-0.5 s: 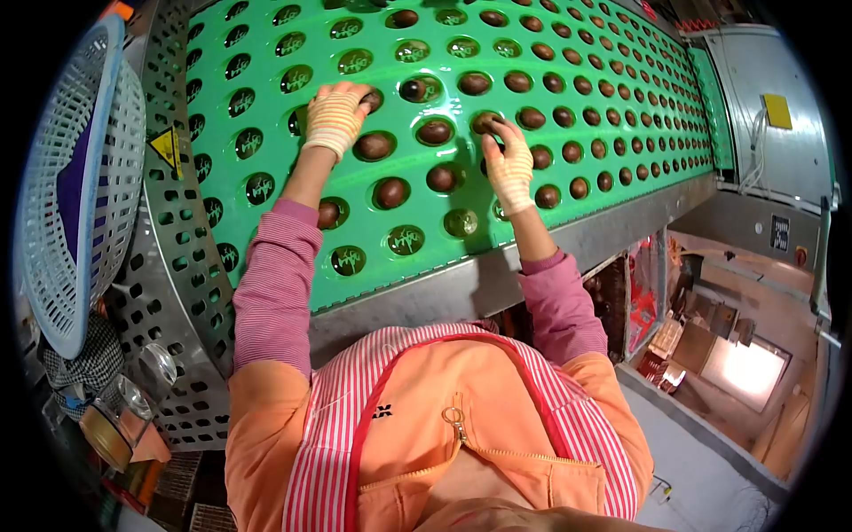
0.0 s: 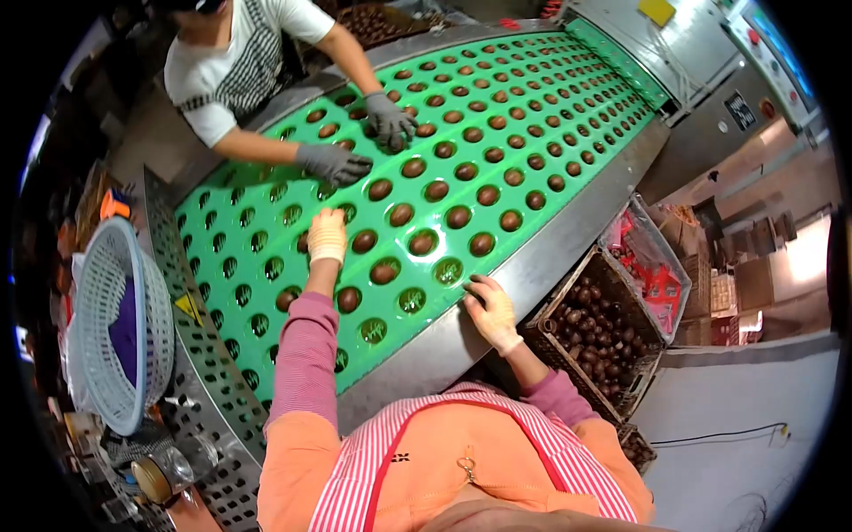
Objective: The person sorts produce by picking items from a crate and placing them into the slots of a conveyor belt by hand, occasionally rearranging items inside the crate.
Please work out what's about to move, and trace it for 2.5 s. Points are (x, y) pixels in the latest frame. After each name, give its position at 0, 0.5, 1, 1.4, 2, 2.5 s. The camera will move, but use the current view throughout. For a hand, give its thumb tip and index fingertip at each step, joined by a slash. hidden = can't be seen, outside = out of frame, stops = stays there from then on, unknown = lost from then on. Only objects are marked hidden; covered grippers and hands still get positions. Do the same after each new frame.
left hand: (341, 225)/(340, 216) (344, 216)/(343, 197) (594, 333)/(598, 313) (575, 353)/(578, 329) (559, 353)/(555, 339) (601, 341)/(590, 326)
right hand: (470, 297)/(469, 284) (574, 349)/(576, 342) (585, 367)/(591, 341) (591, 379)/(589, 355) (590, 384)/(589, 362) (600, 367)/(606, 350)

